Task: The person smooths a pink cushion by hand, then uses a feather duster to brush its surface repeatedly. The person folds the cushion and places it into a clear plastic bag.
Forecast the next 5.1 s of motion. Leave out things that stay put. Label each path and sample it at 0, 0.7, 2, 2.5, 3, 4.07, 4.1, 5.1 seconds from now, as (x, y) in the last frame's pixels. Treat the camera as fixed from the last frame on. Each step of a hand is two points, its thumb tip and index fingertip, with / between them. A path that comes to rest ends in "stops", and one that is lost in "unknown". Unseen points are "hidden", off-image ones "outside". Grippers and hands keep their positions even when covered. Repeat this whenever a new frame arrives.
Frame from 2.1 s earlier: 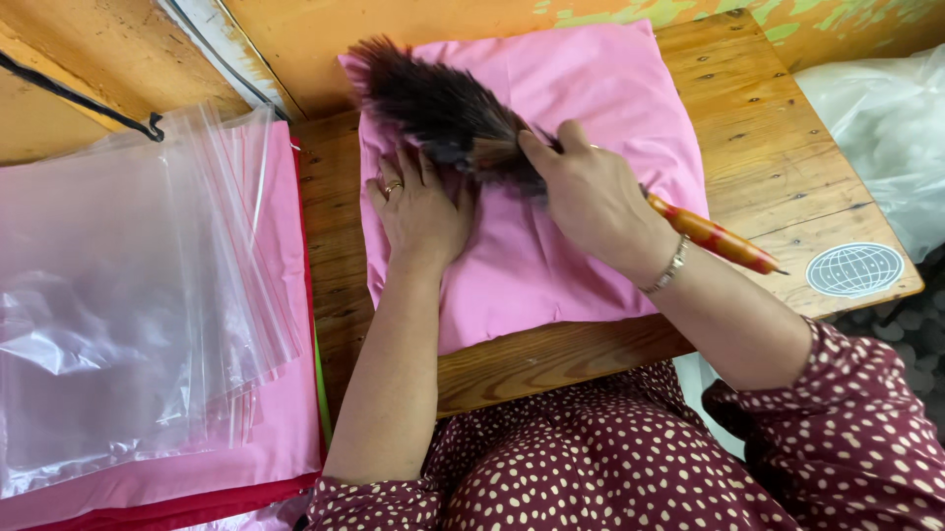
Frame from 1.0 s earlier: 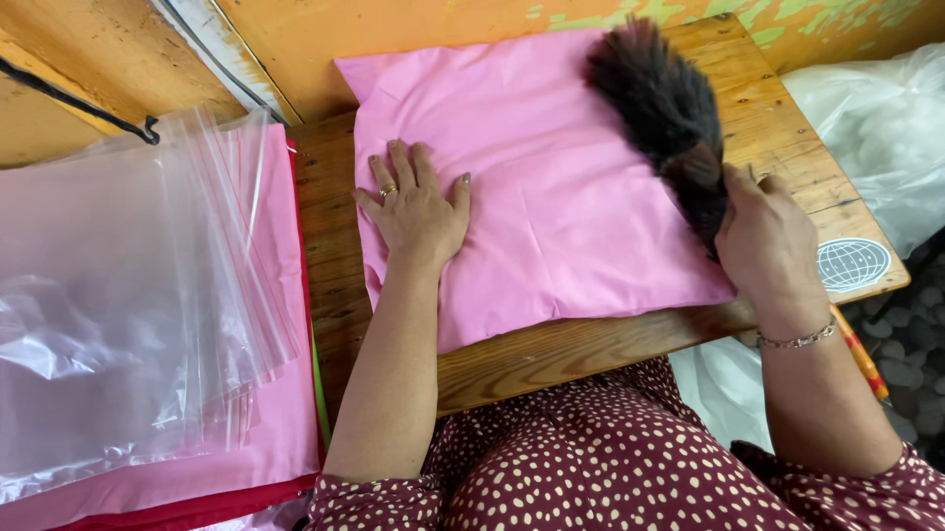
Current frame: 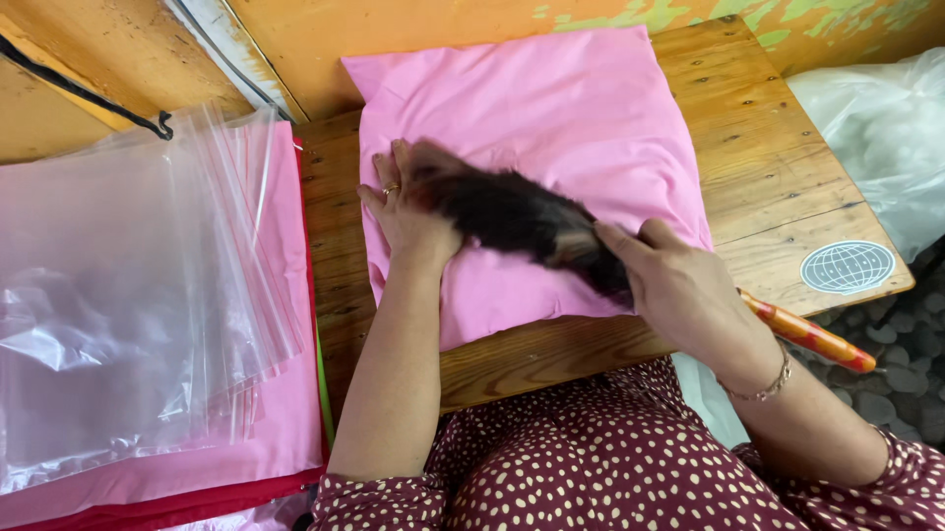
pink cushion: (537, 186) (539, 187) (526, 241) (521, 243) (515, 244) (522, 248) stops
black feather duster with orange handle: (591, 254) (731, 128) (753, 156) stops
left hand: (464, 188)/(423, 145) (463, 174)/(418, 147) (474, 147)/(450, 117) (479, 165)/(452, 129) (413, 132)/(364, 126) (468, 149)/(433, 114) (467, 150)/(432, 116) (463, 151)/(417, 122)
right hand: (627, 262)/(601, 222) (745, 157)/(752, 149) (515, 162)/(520, 125) (509, 193)/(508, 149) (521, 169)/(512, 133) (530, 154)/(530, 110) (544, 140)/(549, 96) (554, 154)/(552, 120)

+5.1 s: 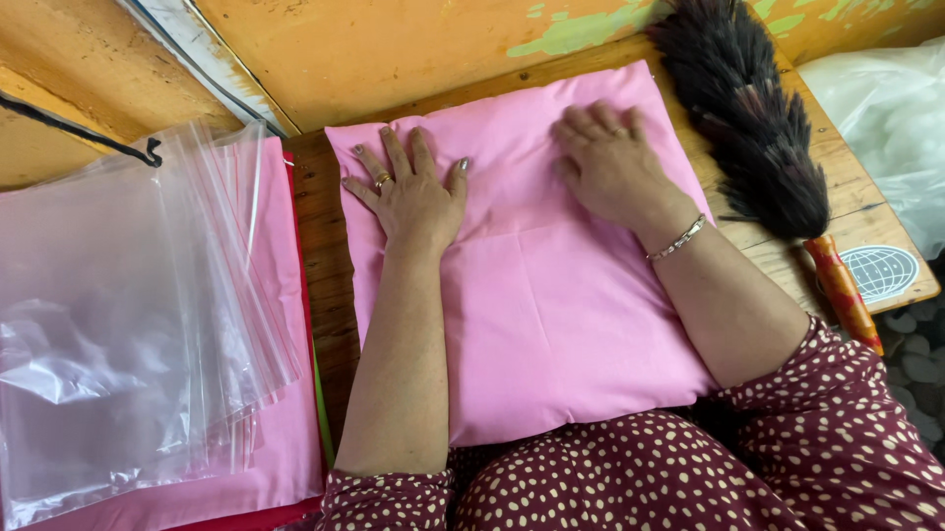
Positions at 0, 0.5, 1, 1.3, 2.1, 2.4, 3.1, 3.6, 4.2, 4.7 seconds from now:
black feather duster with orange handle: (768, 159) (751, 141) (596, 187) (779, 141) (667, 141) (689, 151) (699, 155) (639, 163) (614, 167) (601, 180)
right hand: (557, 160)/(554, 124) (768, 129)/(759, 107) (575, 180)/(545, 163) (763, 114)/(747, 93) (654, 123)/(636, 82) (644, 133)/(623, 110) (662, 130)/(650, 103) (604, 155)/(583, 130) (590, 166)/(568, 134) (573, 191)/(547, 164)

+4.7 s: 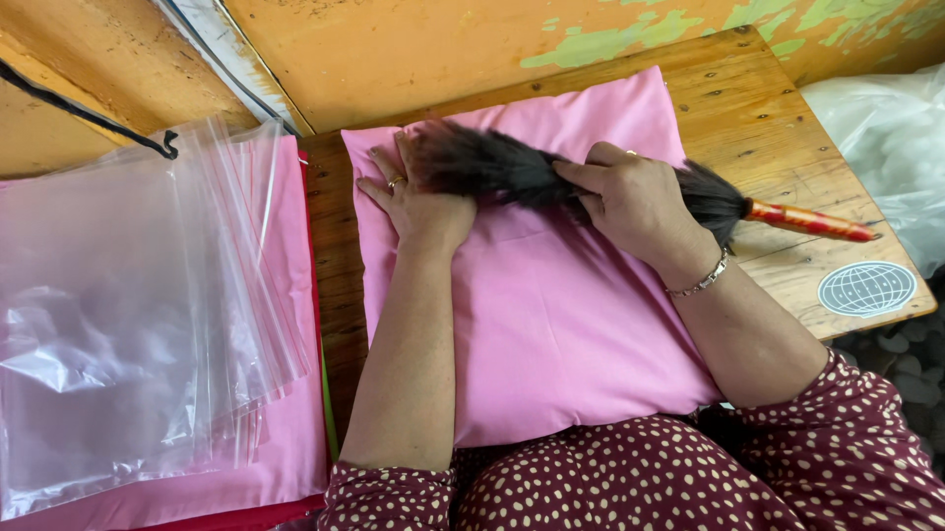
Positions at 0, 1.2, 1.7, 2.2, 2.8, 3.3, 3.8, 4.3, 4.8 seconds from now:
black feather duster with orange handle: (613, 186) (606, 166) (530, 263) (687, 214) (704, 232) (716, 223) (665, 265) (617, 285) (575, 308)
left hand: (471, 168)/(415, 131) (407, 135)/(313, 132) (401, 135)/(374, 113) (469, 154)/(431, 135) (449, 144)/(425, 130) (437, 137)/(416, 127) (423, 137)/(411, 124) (419, 140)/(408, 125) (407, 137)/(396, 126)
right hand: (583, 197)/(559, 169) (658, 195)/(650, 157) (565, 300)/(546, 256) (705, 239)/(709, 184) (719, 260)/(725, 204) (745, 264)/(738, 206) (724, 327)/(697, 256) (670, 323)/(639, 273) (633, 356)/(584, 298)

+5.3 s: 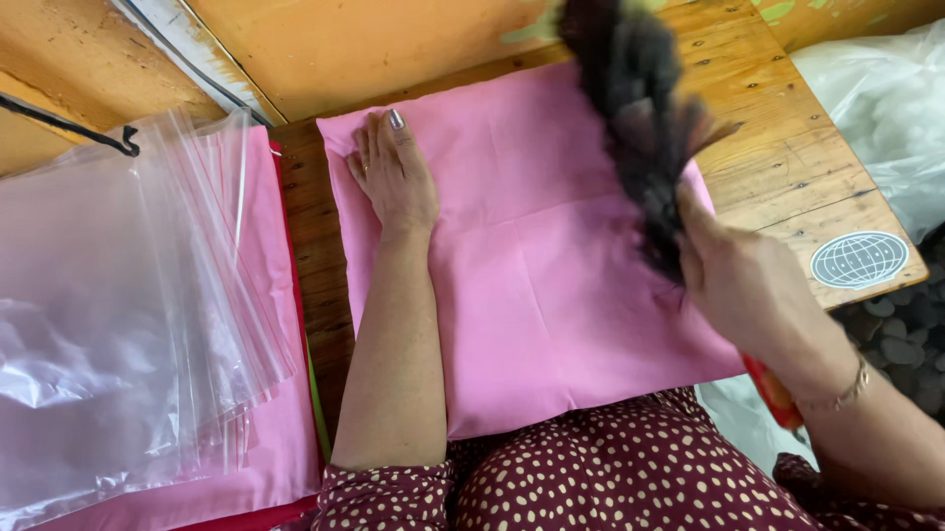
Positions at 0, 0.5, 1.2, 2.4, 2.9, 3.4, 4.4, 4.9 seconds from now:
pink cushion: (532, 242) (534, 242) (541, 245) (536, 192) (532, 191) (538, 187) (505, 225) (503, 233)
black feather duster with orange handle: (667, 207) (691, 184) (668, 200) (596, 235) (652, 204) (742, 164) (744, 156) (744, 156)
left hand: (395, 122)/(387, 108) (394, 124)/(383, 112) (450, 175)/(338, 147) (466, 161)/(410, 131) (501, 178)/(443, 141) (500, 193)/(448, 148) (436, 258)/(429, 252) (482, 203)/(447, 153)
right hand: (684, 244)/(682, 180) (711, 207)/(713, 168) (676, 236)/(684, 182) (644, 275)/(616, 235) (678, 245)/(670, 193) (761, 182)/(762, 153) (615, 355)/(603, 327) (524, 276)/(491, 221)

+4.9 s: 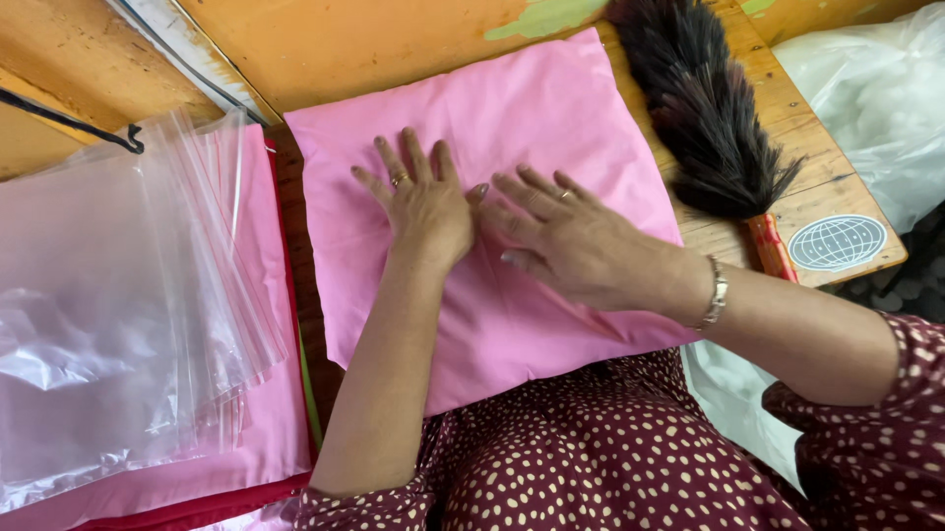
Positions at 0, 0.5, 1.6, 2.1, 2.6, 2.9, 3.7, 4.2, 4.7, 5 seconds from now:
left hand: (468, 194)/(434, 147) (483, 188)/(442, 147) (481, 191)/(438, 145) (477, 168)/(444, 143) (489, 174)/(453, 141) (486, 176)/(449, 142) (483, 185)/(452, 143) (482, 184)/(451, 144) (497, 194)/(467, 143) (369, 129)/(424, 126)
right hand: (504, 261)/(473, 208) (527, 159)/(533, 100) (540, 102)/(599, 23) (514, 124)/(534, 63) (547, 136)/(595, 135) (560, 106)/(563, 104) (536, 128)/(544, 116) (536, 130)/(546, 123) (569, 92)/(523, 81) (558, 134)/(515, 104)

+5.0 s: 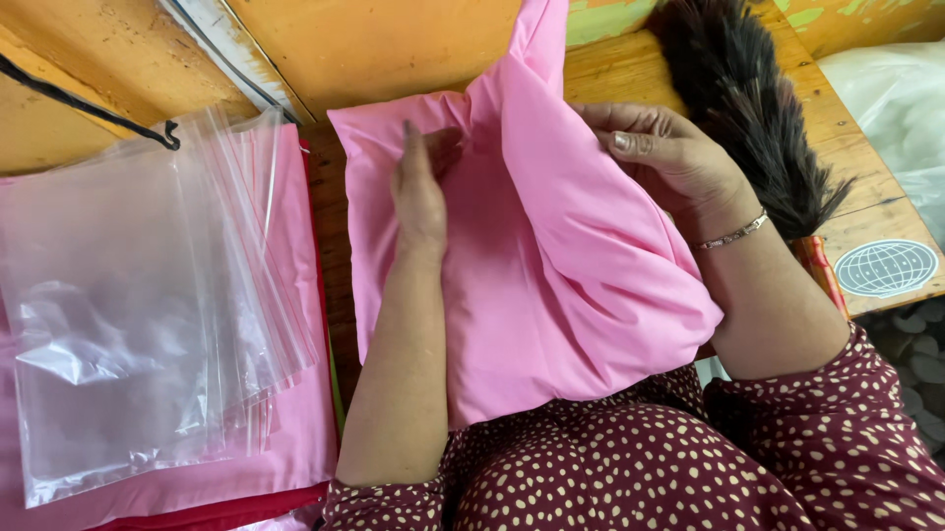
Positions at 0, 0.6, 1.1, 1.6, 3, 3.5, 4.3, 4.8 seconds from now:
pink cushion: (520, 243) (471, 237) (460, 234) (462, 239) (477, 239) (475, 258) (546, 223) (550, 224)
black feather duster with orange handle: (765, 156) (765, 156) (748, 141) (532, 317) (707, 126) (724, 138) (734, 145) (766, 117)
left hand: (411, 132)/(462, 130) (434, 163)/(407, 129) (393, 175)/(386, 169) (398, 149)/(396, 171) (469, 180)/(461, 145) (408, 202)/(408, 193) (370, 158)/(351, 146) (542, 230)/(482, 156)
right hand: (611, 147)/(564, 113) (532, 214)/(514, 198) (767, 161)/(762, 101) (564, 324)/(510, 292) (617, 129)/(625, 96) (598, 135)/(608, 134) (691, 102)/(715, 116) (771, 117)/(776, 110)

